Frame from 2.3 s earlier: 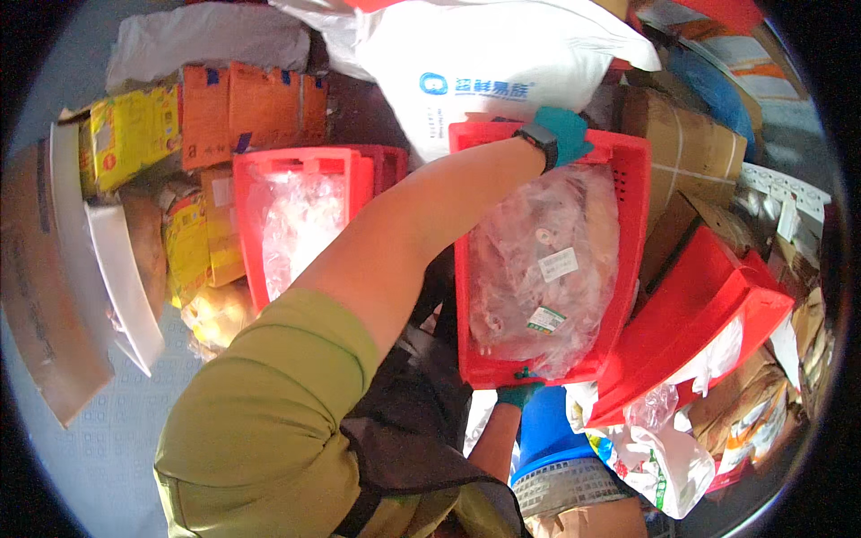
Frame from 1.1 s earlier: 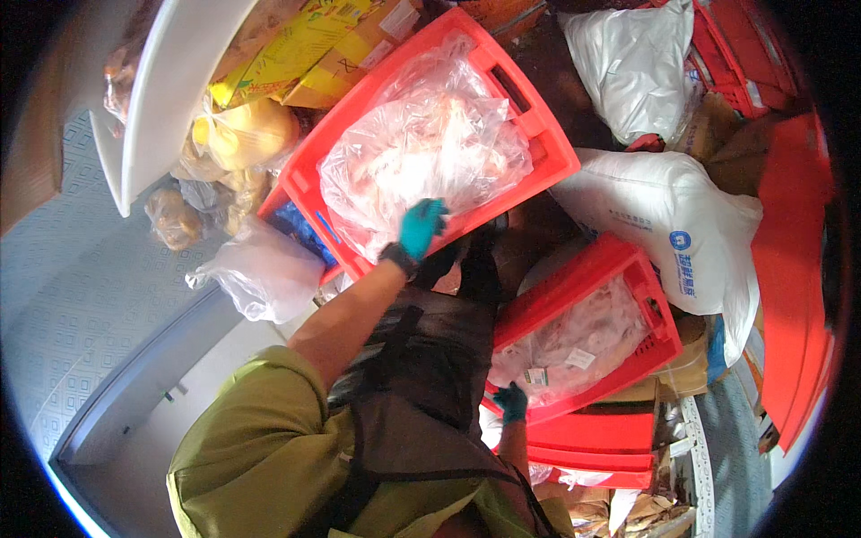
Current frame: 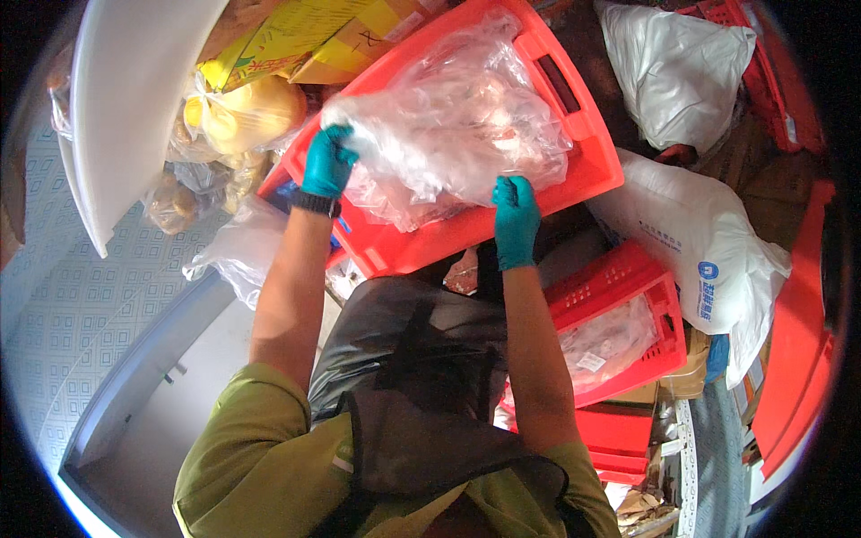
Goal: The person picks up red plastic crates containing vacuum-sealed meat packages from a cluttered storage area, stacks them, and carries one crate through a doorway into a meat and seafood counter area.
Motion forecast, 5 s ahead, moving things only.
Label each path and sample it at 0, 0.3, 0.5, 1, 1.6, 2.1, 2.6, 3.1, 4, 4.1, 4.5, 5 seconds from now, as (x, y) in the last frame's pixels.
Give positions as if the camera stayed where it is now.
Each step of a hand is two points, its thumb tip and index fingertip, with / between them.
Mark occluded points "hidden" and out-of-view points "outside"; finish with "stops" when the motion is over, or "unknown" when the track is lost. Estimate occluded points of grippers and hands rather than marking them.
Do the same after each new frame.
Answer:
loose clear plastic bag of meat: (447, 141) (444, 136) (447, 135) (447, 159) (278, 177) (284, 167) (284, 165) (440, 150) (446, 158) stops
left hand: (345, 135)/(349, 131) (357, 133)/(362, 124) (422, 155)/(425, 149) (399, 223)/(402, 207) (226, 222)/(230, 210) (229, 212)/(233, 206) (240, 213)/(246, 208) (386, 227)/(385, 212) (317, 198)/(334, 204) (315, 198)/(332, 206) (322, 198)/(341, 207) (347, 208)/(349, 212)
right hand: (498, 183)/(495, 182) (447, 175)/(446, 171) (427, 156)/(427, 154) (536, 221)/(530, 209) (524, 142)/(552, 137) (530, 146)/(540, 144) (529, 145)/(537, 142) (606, 165)/(622, 156) (599, 156)/(613, 142) (602, 189)/(610, 183) (552, 297)/(555, 302) (568, 286)/(566, 283)

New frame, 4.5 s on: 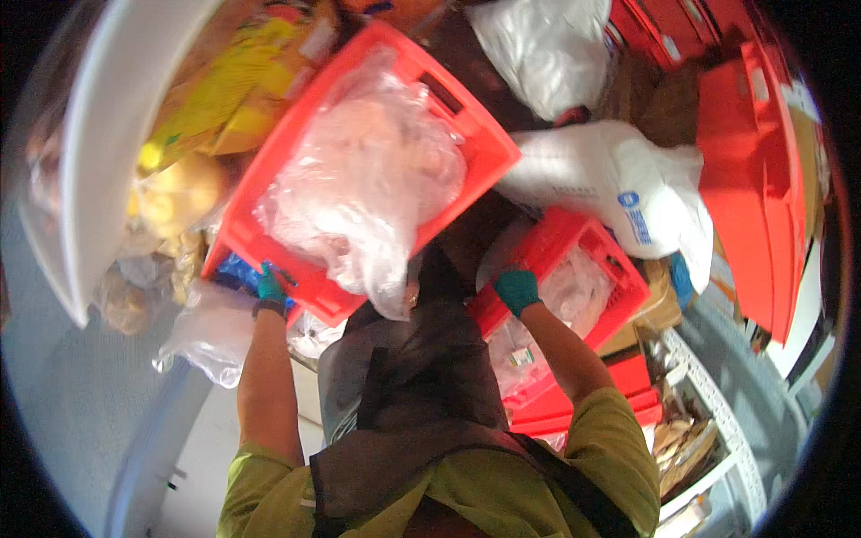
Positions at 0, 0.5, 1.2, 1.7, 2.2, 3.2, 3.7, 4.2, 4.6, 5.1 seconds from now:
red crate with loose bag and meat pack: (363, 175) (367, 182) (359, 187) (292, 306) (218, 344) (254, 289) (260, 279) (246, 325) stops
left hand: (261, 261)/(281, 264) (287, 263)/(290, 266) (284, 270)/(300, 273) (238, 381)/(258, 380) (195, 405)/(195, 407) (278, 362)/(274, 370) (328, 325)/(328, 326) (276, 376)/(270, 383) (300, 357)/(298, 367) (326, 368)/(326, 354)
right hand: (501, 283)/(505, 287) (512, 268)/(510, 266) (437, 65)/(440, 68) (346, 172)/(351, 179) (312, 248)/(307, 233) (353, 248)/(353, 237) (357, 206)/(357, 192) (361, 303)/(360, 292) (352, 315)/(362, 300) (345, 334)/(360, 323)

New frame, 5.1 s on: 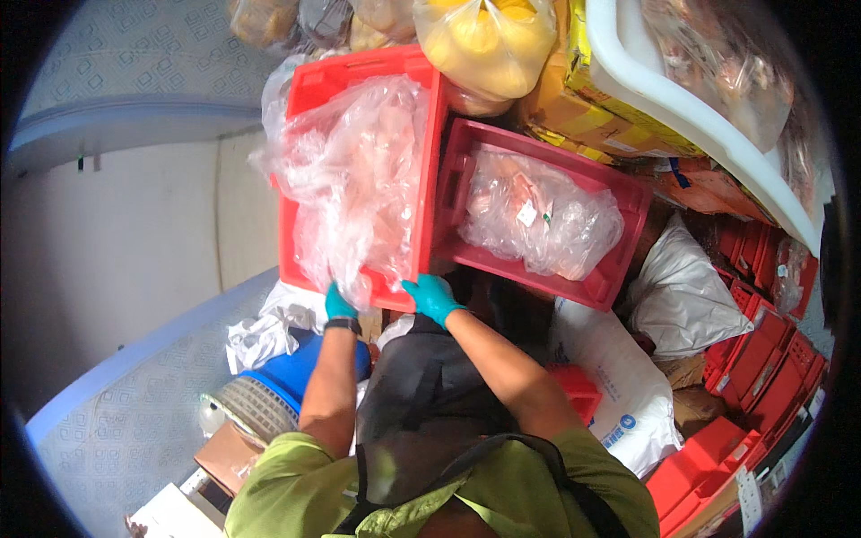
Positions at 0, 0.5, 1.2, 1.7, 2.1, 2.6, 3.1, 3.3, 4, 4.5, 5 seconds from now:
red perforated crate with labelled meat pack: (576, 393) (576, 393) (576, 393) (576, 393) (576, 393) (576, 393) (576, 393) (576, 393) (511, 430) (509, 425) (507, 417)
red crate with loose bag and meat pack: (361, 178) (366, 196) (356, 179) (346, 182) (349, 181) (368, 193) stops
left hand: (336, 272)/(348, 264) (352, 286)/(364, 280) (305, 277)/(318, 275) (335, 286)/(344, 283) (345, 290)/(357, 288) (362, 322)/(360, 334) (548, 323)/(550, 315) (574, 402)/(583, 394) (573, 416)/(596, 414) (565, 431)/(577, 419) (570, 399)/(568, 377)
right hand: (401, 284)/(416, 290) (421, 288)/(436, 292) (369, 257)/(373, 264) (377, 223)/(390, 230) (419, 224)/(420, 225) (570, 393)/(569, 389) (430, 411)/(420, 414) (426, 388)/(414, 387) (389, 408)/(390, 391) (387, 405)/(386, 392) (396, 416)/(398, 409)

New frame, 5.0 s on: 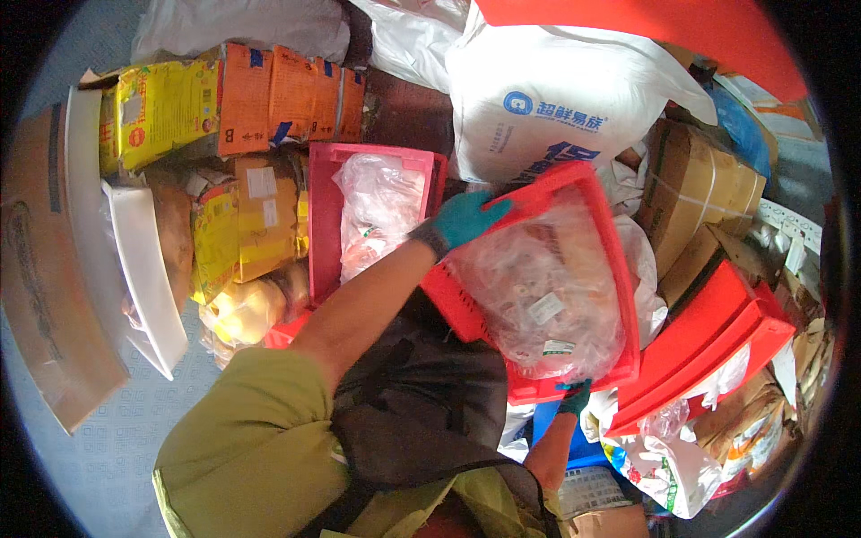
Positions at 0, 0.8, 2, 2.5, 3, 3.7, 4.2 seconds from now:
red perforated crate with labelled meat pack: (541, 289) (399, 204) (381, 232) (340, 268) (353, 262) (357, 272) (358, 269)
left hand: (506, 209)/(487, 209) (328, 131)/(316, 124) (408, 314)/(417, 313) (389, 347)/(391, 349) (417, 347)/(432, 355) (417, 334)/(432, 326) (424, 329)/(439, 320)
right hand: (591, 377)/(585, 372) (518, 282)/(505, 292) (511, 257)/(514, 246) (399, 99)/(397, 82) (385, 102)/(389, 97) (372, 113)/(375, 109) (372, 112)/(376, 106)

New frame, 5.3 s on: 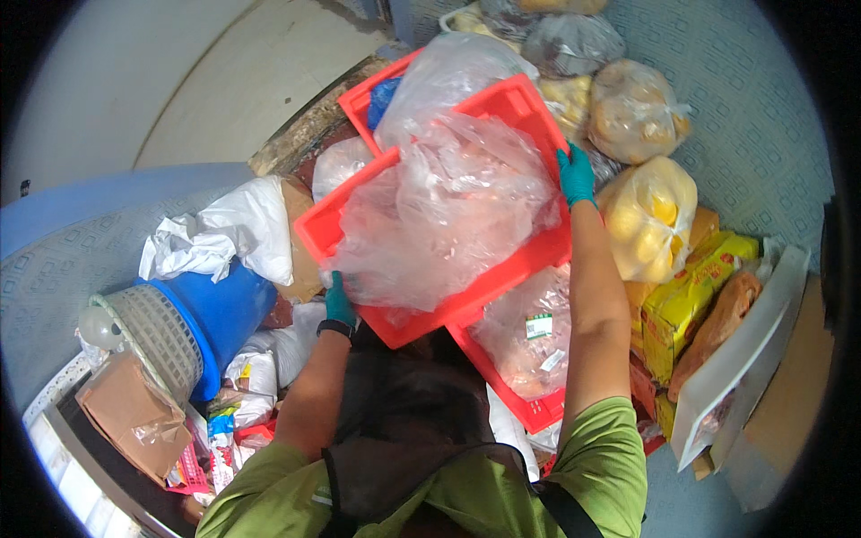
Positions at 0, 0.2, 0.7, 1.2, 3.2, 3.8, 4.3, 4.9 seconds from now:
red crate with loose bag and meat pack: (444, 215) (439, 218) (406, 230) (428, 286) (320, 238) (310, 241) stops
left hand: (336, 274)/(347, 271) (341, 273)/(355, 269) (301, 315)/(317, 305) (247, 252)/(258, 251) (299, 338)/(309, 330) (337, 369)/(350, 368) (393, 448)/(402, 441) (344, 531)/(346, 528)
right hand: (558, 148)/(569, 142) (553, 144)/(565, 150) (516, 162)/(523, 166) (571, 331)/(559, 335) (267, 154)/(278, 142) (410, 245)/(413, 242) (432, 260)/(438, 261) (301, 377)/(305, 372)

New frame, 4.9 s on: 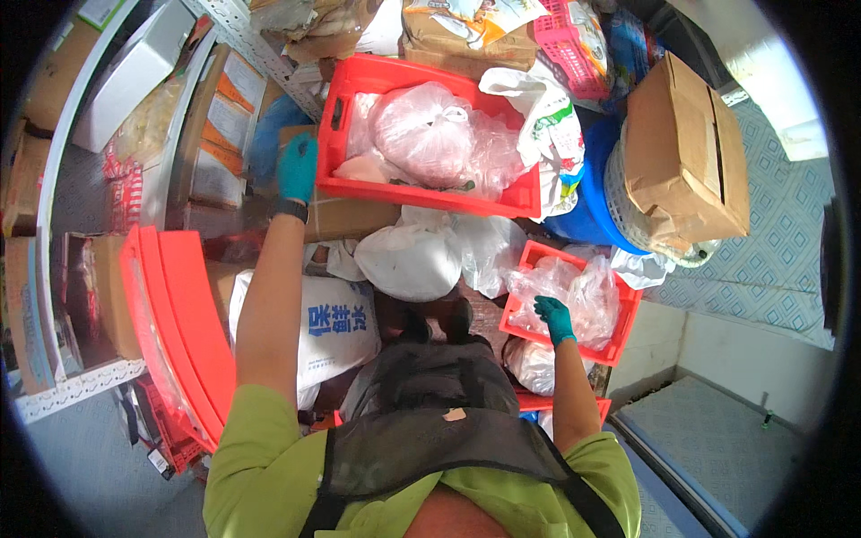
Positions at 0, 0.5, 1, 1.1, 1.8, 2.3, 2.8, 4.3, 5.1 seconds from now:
red crate with round knotted meat bag: (430, 137) (425, 141) (425, 167) (430, 188) (419, 321) (417, 316) (393, 175) (344, 192) (344, 192)
red crate with several meat packs: (175, 334) (175, 334) (175, 334) (175, 334) (175, 334) (175, 334) (175, 334) (187, 331) (194, 335)
left hand: (314, 142)/(313, 140) (333, 102)/(323, 107) (339, 144)/(339, 155) (340, 174)/(344, 188) (366, 408)/(384, 404) (349, 408)/(369, 402) (301, 181)/(306, 192) (204, 421)/(215, 425) (193, 420)/(198, 416)
right hand: (544, 301)/(539, 298) (540, 172)/(538, 173) (543, 164)/(537, 164) (551, 173)/(544, 173) (484, 192)/(481, 199) (489, 195)/(495, 209) (515, 154)/(508, 156) (140, 193)/(144, 194) (149, 214)/(155, 207)

